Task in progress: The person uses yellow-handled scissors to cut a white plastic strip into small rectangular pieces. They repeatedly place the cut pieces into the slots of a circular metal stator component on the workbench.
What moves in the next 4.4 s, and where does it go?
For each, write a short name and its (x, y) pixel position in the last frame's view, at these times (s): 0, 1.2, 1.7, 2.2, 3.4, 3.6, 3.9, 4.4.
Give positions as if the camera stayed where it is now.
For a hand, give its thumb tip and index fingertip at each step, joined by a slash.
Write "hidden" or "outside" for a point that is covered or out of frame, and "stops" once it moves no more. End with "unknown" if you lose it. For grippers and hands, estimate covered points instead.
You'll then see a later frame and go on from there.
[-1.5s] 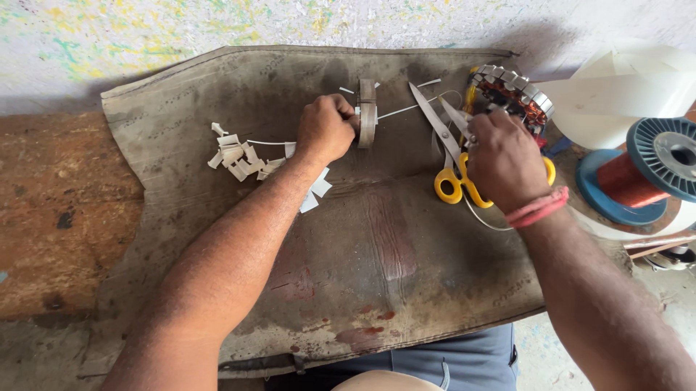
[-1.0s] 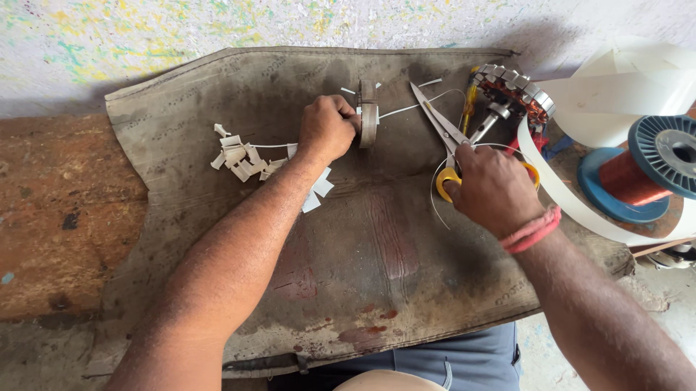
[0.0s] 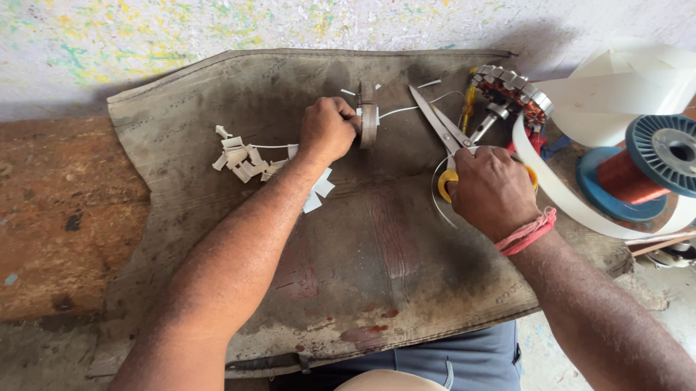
large yellow-handled scissors: (455, 149) (429, 116) (423, 136) (412, 137) (402, 142) stops
small white plastic rectangle: (359, 112) (358, 111) (352, 109) (356, 23) (360, 35) stops
thin curled white plastic offcut: (434, 193) (492, 128) (459, 150) (458, 154) (456, 157) stops
left hand: (357, 120)/(351, 120) (357, 120)/(350, 121) (344, 114)/(344, 109) (355, 32)/outside (366, 36)/(362, 29) stops
right hand: (449, 182)/(463, 170) (442, 159)/(444, 99) (422, 169)/(420, 128) (419, 184)/(409, 127) (411, 196)/(403, 134) stops

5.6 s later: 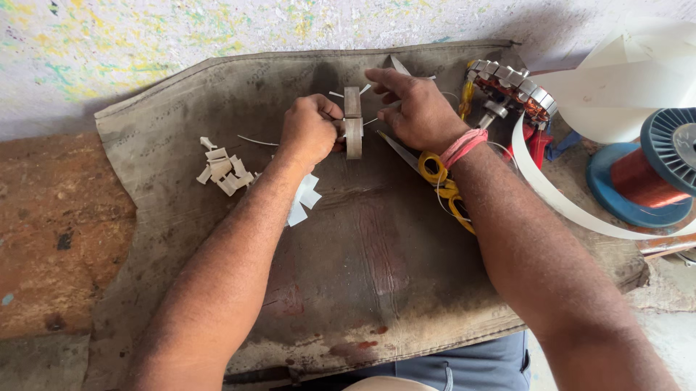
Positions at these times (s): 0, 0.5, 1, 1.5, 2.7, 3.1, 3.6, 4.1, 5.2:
large yellow-handled scissors: (422, 114) (422, 114) (422, 114) (422, 114) (421, 128) (430, 130) (428, 160) stops
small white plastic rectangle: (341, 127) (357, 125) (359, 126) (308, 109) hidden (372, 171) (370, 175) (371, 180) (372, 184)
left hand: (337, 121)/(341, 118) (345, 118)/(340, 120) (346, 118)/(344, 125) (307, 100)/(305, 105) (352, 151)/(342, 147) (374, 170)/(369, 160) (366, 169)/(364, 163) (363, 171)/(360, 163) (359, 176)/(360, 176)
right hand: (383, 113)/(368, 70) (376, 127)/(351, 78) (376, 128)/(354, 77) (364, 116)/(364, 83) (392, 162)/(413, 134) (426, 140)/(429, 128) (381, 178)/(382, 163) (376, 178)/(373, 167) (379, 181)/(376, 174)

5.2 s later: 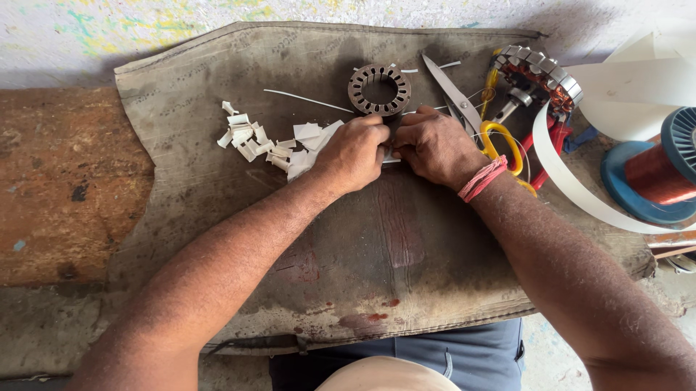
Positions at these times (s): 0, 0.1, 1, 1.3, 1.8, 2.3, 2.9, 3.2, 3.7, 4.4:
second pair of yellow-handled scissors: (495, 165) (495, 165) (495, 165) (495, 165) (499, 155) (538, 154) (478, 171) (481, 161) (475, 155) (476, 157)
small white plastic rectangle: (390, 156) (391, 156) (396, 150) (395, 150) (392, 144) stops
left hand: (378, 149)/(379, 148) (378, 148)/(379, 149) (387, 158)/(385, 153) (391, 157)/(384, 148) (393, 157)/(379, 146) (396, 155)/(380, 149) (398, 153)/(381, 147) (388, 161)/(381, 151) (389, 164)/(383, 152) (393, 164)/(381, 152)
right hand: (397, 154)/(396, 146) (397, 155)/(396, 147) (445, 158)/(455, 142) (446, 159)/(468, 147) (444, 152)/(461, 135) (547, 62)/(536, 64) (418, 151)/(438, 147) (420, 148)/(432, 137) (408, 144)/(425, 145) (412, 141)/(427, 142)

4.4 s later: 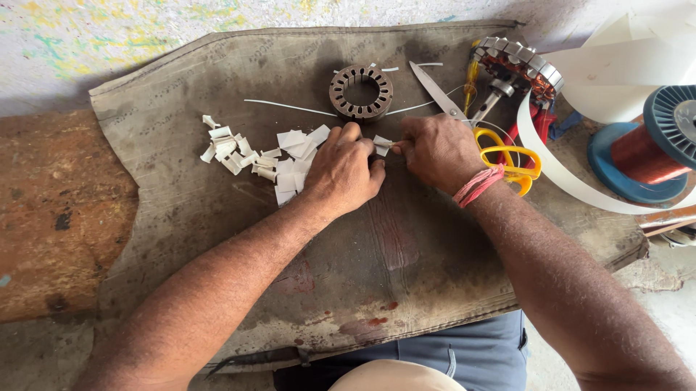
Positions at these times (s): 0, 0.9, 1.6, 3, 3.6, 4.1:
second pair of yellow-handled scissors: (459, 156) (458, 151) (455, 152) (449, 166) (451, 165) (457, 175)
left hand: (379, 167)/(365, 156) (381, 166)/(367, 155) (379, 167)/(365, 154) (359, 150)/(373, 121) (358, 165)/(374, 121) (359, 164)/(373, 135)
right hand: (396, 143)/(411, 142) (393, 144)/(409, 138) (392, 140)/(410, 138) (410, 168)/(391, 136) (405, 167)/(385, 144) (407, 181)/(392, 155)

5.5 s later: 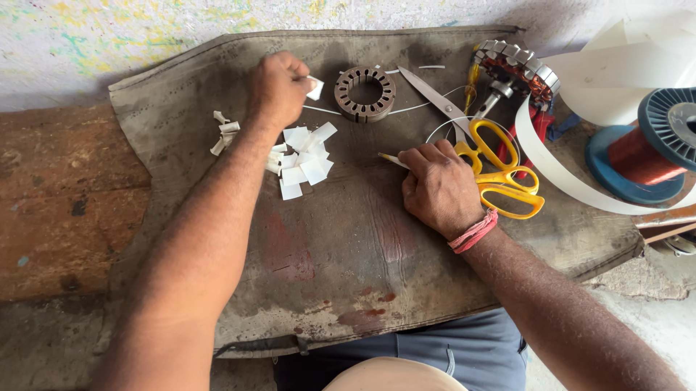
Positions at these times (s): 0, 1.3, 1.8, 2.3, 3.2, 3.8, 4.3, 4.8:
second pair of yellow-handled scissors: (457, 182) (459, 177) (471, 177) stops
small white plastic rectangle: (324, 133) (324, 105) (379, 156) stops
left hand: (307, 80)/(305, 74) (327, 102)/(307, 98) (382, 147)/(378, 142) (373, 146)/(377, 118) (373, 149)/(370, 143) (370, 150)/(371, 145) (369, 150)/(372, 149) (366, 158)/(366, 154)
right hand: (415, 175)/(403, 157) (418, 160)/(414, 148) (418, 159)/(416, 142) (383, 153)/(378, 137) (386, 155)/(387, 148) (387, 157)/(386, 151) (390, 158)/(390, 151) (409, 155)/(411, 123)

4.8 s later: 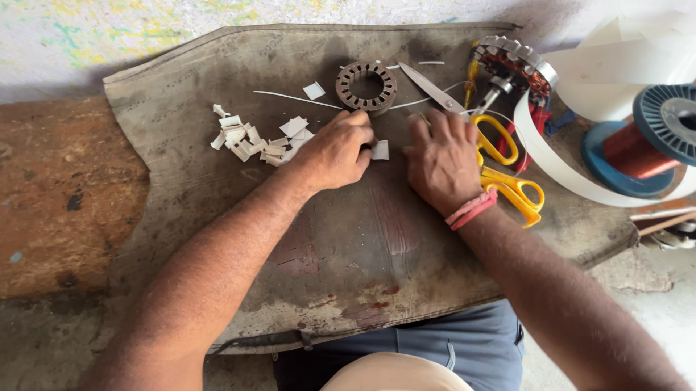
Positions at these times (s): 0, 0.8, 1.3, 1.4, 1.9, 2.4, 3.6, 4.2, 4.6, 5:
second pair of yellow-handled scissors: (473, 168) (468, 177) (458, 168) (459, 168) (440, 159) (448, 159) (449, 159) (459, 153) (452, 156) (447, 156)
left hand: (366, 153)/(366, 149) (374, 137)/(361, 137) (373, 151)/(365, 143) (370, 156)/(362, 151) (366, 167)/(363, 156) (366, 170)/(363, 157) (368, 170)/(357, 161) (377, 147)/(362, 141) (355, 141)/(361, 124) (353, 154)/(372, 117)
right hand: (410, 150)/(412, 119) (417, 159)/(411, 149) (389, 149)/(402, 144) (389, 148)/(401, 143) (392, 141)/(394, 139) (385, 144)/(390, 142) (388, 137)/(395, 136) (408, 139)/(400, 128) (398, 156)/(384, 141) (395, 160)/(382, 140)

